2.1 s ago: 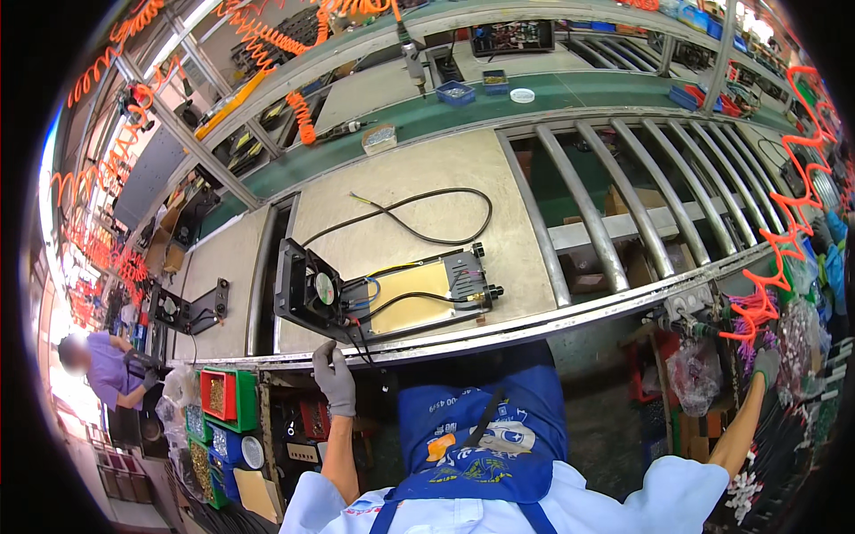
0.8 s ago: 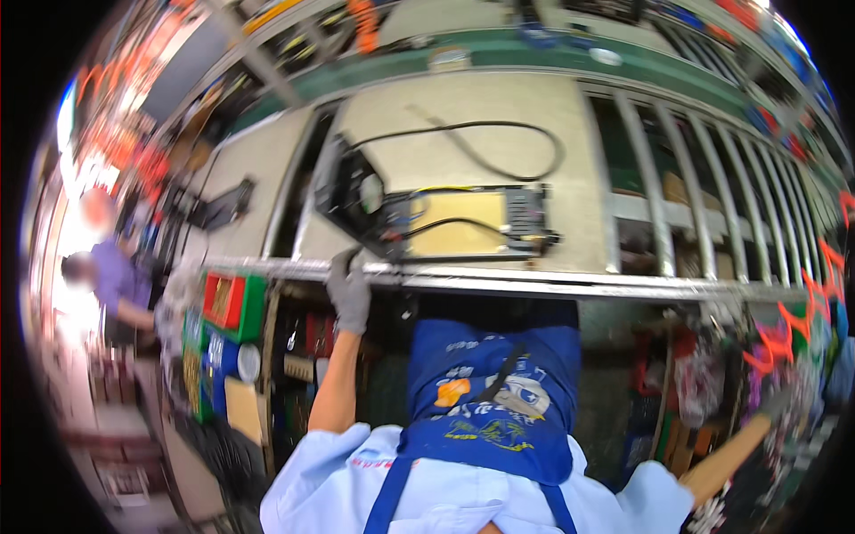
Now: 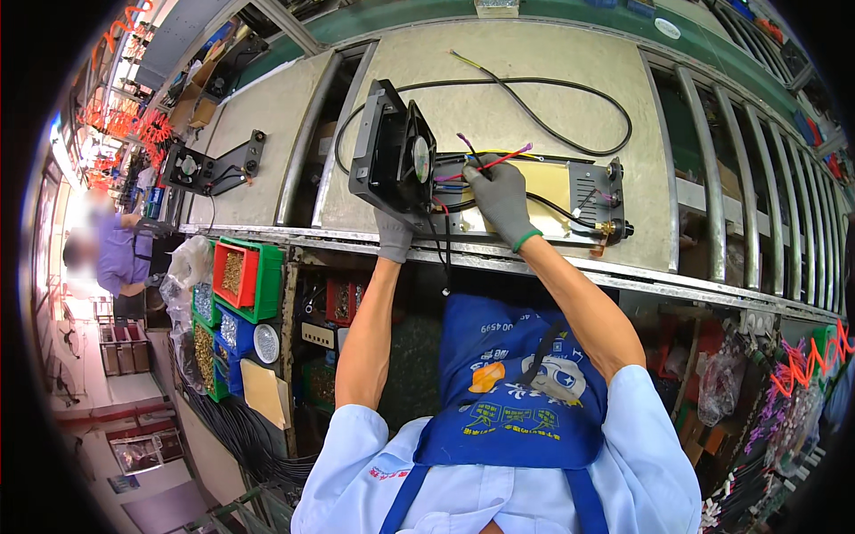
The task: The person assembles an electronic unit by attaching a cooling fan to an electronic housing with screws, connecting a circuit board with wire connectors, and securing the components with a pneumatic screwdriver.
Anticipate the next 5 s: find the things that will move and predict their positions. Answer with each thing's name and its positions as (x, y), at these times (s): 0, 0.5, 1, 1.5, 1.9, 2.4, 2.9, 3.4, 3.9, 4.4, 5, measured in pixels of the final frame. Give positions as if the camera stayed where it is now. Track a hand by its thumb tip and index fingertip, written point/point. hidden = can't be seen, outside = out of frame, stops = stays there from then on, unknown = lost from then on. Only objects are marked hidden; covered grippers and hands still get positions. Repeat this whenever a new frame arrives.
dark wire with purple connectors: (472, 154) (446, 156) (457, 206) (459, 202) (455, 197) (453, 187) (463, 187) (477, 186) stops
left hand: (422, 201)/(408, 183) (422, 211)/(410, 190) (423, 205)/(409, 185) (419, 194)/(409, 181) (422, 198)/(409, 179) (436, 209)/(410, 182) (399, 183)/(417, 176) (331, 328)/(324, 318) (214, 354)/(207, 361) (233, 418)/(225, 420) unknown
right hand: (465, 169)/(468, 171) (444, 174)/(454, 181) (466, 195)/(475, 195) (469, 204)/(469, 196) (461, 200)/(459, 194) (453, 192)/(456, 188) (449, 191)/(442, 180) (396, 399)/(371, 386) (344, 529)/(332, 510) outside (372, 507)/(361, 513)

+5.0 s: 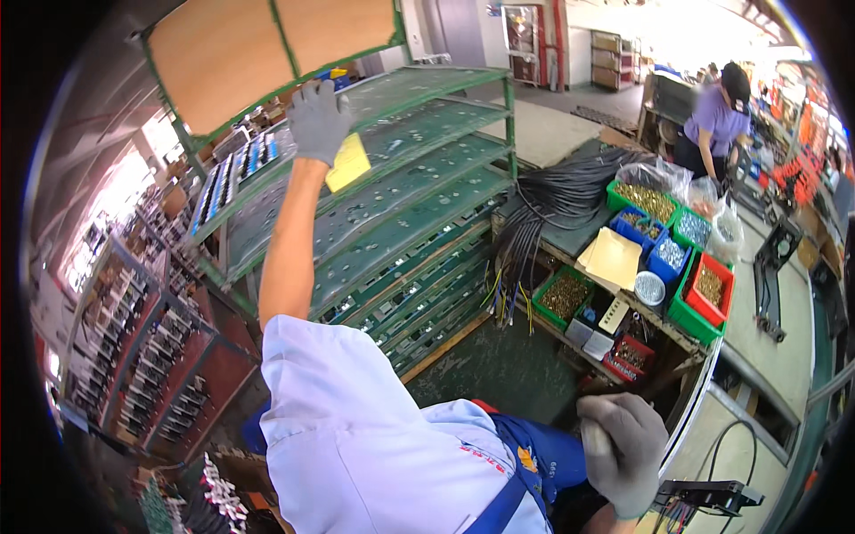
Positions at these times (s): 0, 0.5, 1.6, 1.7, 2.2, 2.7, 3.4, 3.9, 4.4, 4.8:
small circuit board with blue components: hidden hidden hidden hidden (642, 469) (642, 482) (636, 488) (640, 479) (622, 496) (615, 509)
long circuit board strip with blue components: hidden hidden (349, 109) (375, 101) (614, 441) (621, 369) (656, 203) (649, 200) (655, 205) (655, 205)
shorter circuit board strip with blue components: hidden hidden hidden hidden (607, 471) (607, 479) (606, 479) (608, 474) (588, 490) (582, 498)
left hand: (339, 103)/(323, 89) (271, 153)/(260, 158) (349, 104)/(352, 99) (373, 103)/(372, 92) (615, 450)/(619, 433) (629, 365)/(627, 362) (645, 207)/(653, 187) (645, 224)/(637, 207) (619, 363)/(615, 348) (626, 358)/(623, 342)
right hand: (588, 426)/(585, 409) (582, 415)/(579, 402) (575, 406)/(575, 396) (579, 409)/(580, 400) (621, 474)/(602, 460) (620, 488)/(614, 473) (615, 489)/(615, 475) (618, 483)/(613, 469) (596, 498)/(589, 488) (590, 508)/(583, 497)

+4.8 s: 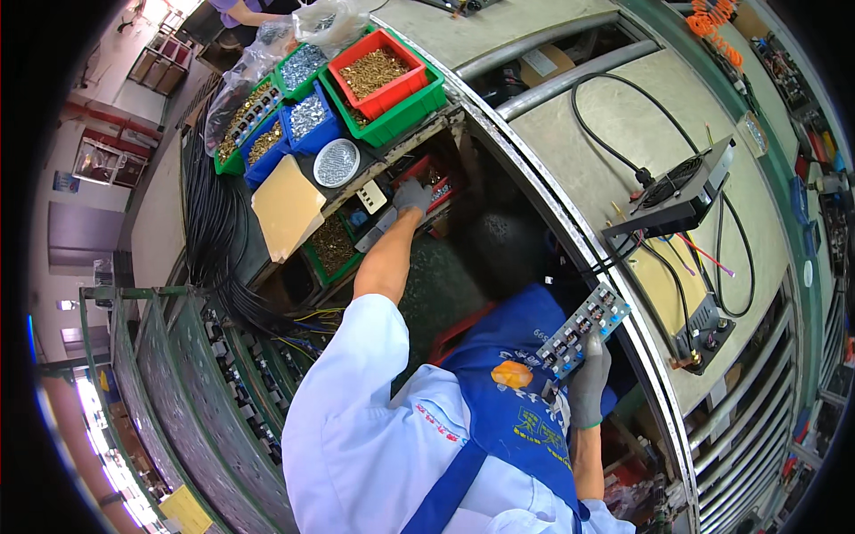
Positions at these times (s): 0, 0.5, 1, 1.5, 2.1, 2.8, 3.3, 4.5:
small circuit board with blue components: (611, 300) (584, 277) (553, 319) (577, 337) (576, 348) (571, 315) (600, 314) (668, 338)
shorter circuit board strip with blue components: (578, 335) (581, 301) (612, 315) (602, 329) (560, 358) (310, 111) (298, 68) (424, 81)
left hand: (430, 188)/(411, 184) (554, 347)/(552, 275) (559, 339)/(561, 280) (562, 344)/(571, 290) (553, 364)/(568, 318) (331, 121)/(303, 101) (300, 85)/(285, 79) (675, 346)/(671, 321)
right hand: (595, 334)/(577, 329) (573, 313)/(546, 308) (578, 327)/(577, 316) (598, 327)/(582, 328) (590, 324)/(582, 342) (594, 298)/(571, 301) (618, 328)/(601, 316) (665, 360)/(653, 348)

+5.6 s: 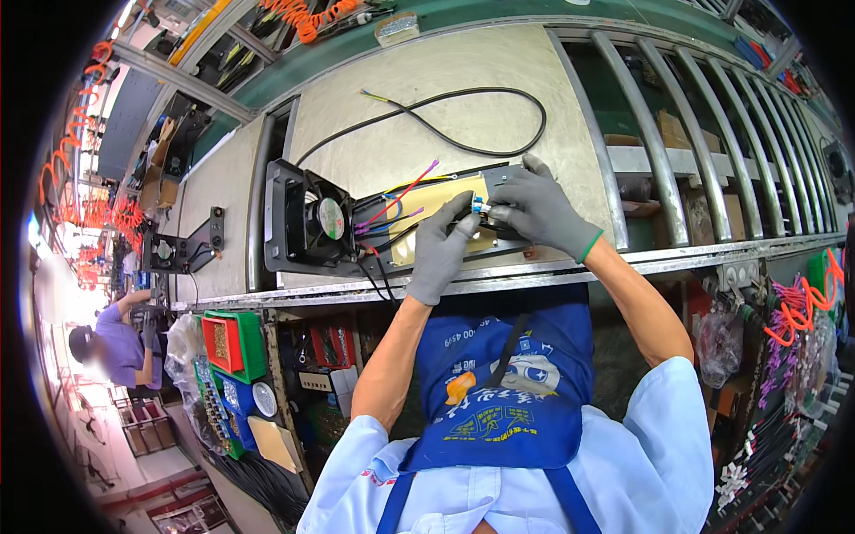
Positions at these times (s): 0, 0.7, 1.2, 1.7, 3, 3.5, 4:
small circuit board with blue components: (481, 207) (481, 207) (490, 213) (483, 181) (489, 199) stops
left hand: (475, 221)/(472, 198) (473, 222)/(468, 196) (482, 227)/(480, 202) (472, 209)/(452, 175) (238, 417)/(235, 421) (237, 410)/(234, 410) (294, 360)/(294, 351)
right hand: (496, 214)/(498, 202) (492, 214)/(495, 205) (497, 218)/(499, 211) (498, 184)/(502, 178) (531, 172)/(535, 162) (648, 193)/(649, 182) (710, 307)/(708, 305)

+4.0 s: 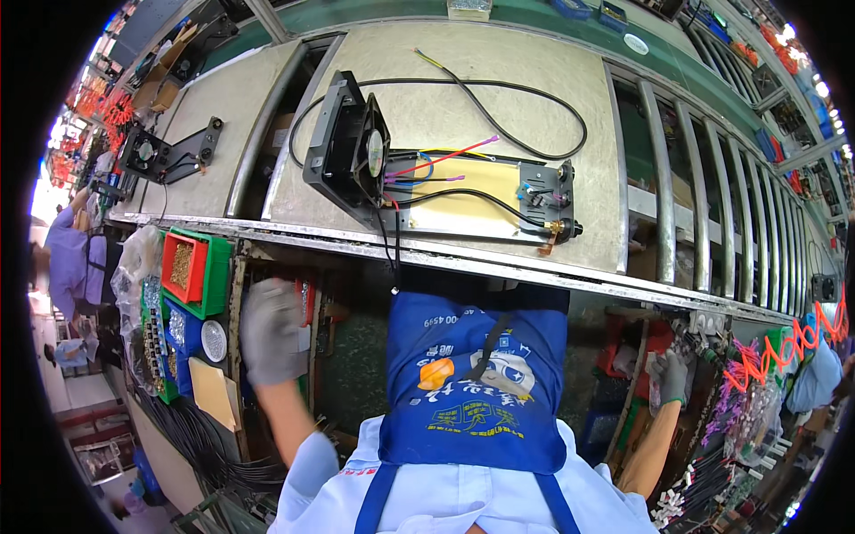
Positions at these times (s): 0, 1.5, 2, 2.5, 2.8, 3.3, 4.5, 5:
pneumatic screwdriver with orange coiled hose: hidden (706, 299) (691, 285) (702, 278) (703, 281) (709, 289) (673, 220) (648, 204)
left hand: (270, 300)/(272, 289) (530, 259)/(544, 266) (528, 254)/(541, 265) (532, 232)/(550, 245) (530, 239)/(546, 253) (551, 237)/(556, 249) (537, 200)/(523, 177) (539, 201)/(524, 181)
right hand: (673, 349)/(670, 347) (704, 294)/(721, 255) (681, 278)/(704, 237) (703, 274)/(723, 238) (702, 275)/(722, 236) (701, 281)/(725, 244) (621, 191)/(642, 173) (590, 183)/(612, 165)

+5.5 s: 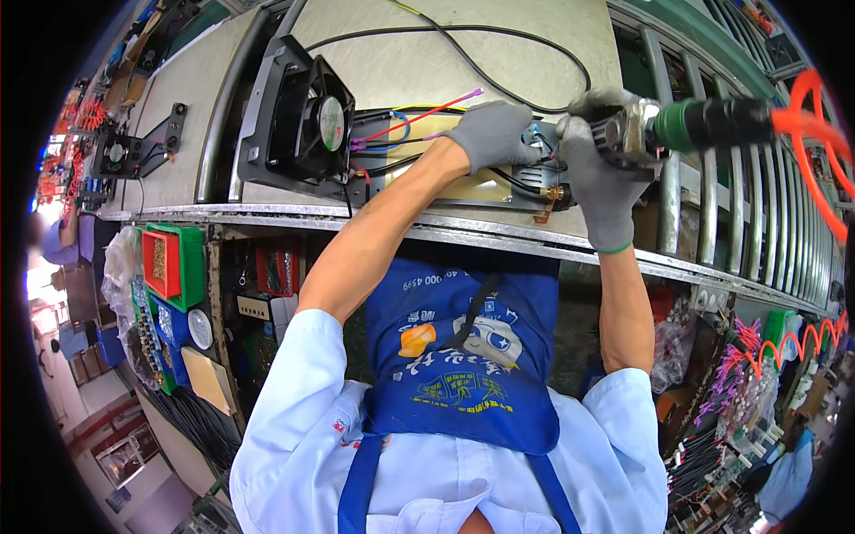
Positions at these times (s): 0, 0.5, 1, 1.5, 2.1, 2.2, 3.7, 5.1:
small circuit board with blue components: (537, 138) (563, 144) (588, 149) (588, 149) (588, 149) (588, 149) (593, 159) (551, 140)
pneumatic screwdriver with orange coiled hose: (639, 132) (657, 120) (714, 171) (747, 243) (751, 242) (751, 241) (717, 141) hidden
left hand: (534, 155)/(517, 132) (559, 159)/(547, 138) (574, 158)/(562, 134) (572, 147)/(582, 155) (587, 146)/(590, 176) (589, 145)/(590, 177) (591, 180)/(585, 123) (548, 520)/(599, 504)
right hand: (570, 120)/(581, 104) (595, 114)/(606, 93) (665, 138)/(686, 123) (741, 219)/(762, 199) (742, 213)/(763, 197) (742, 212)/(763, 196) (671, 114)/(690, 104) (717, 280)/(724, 274)

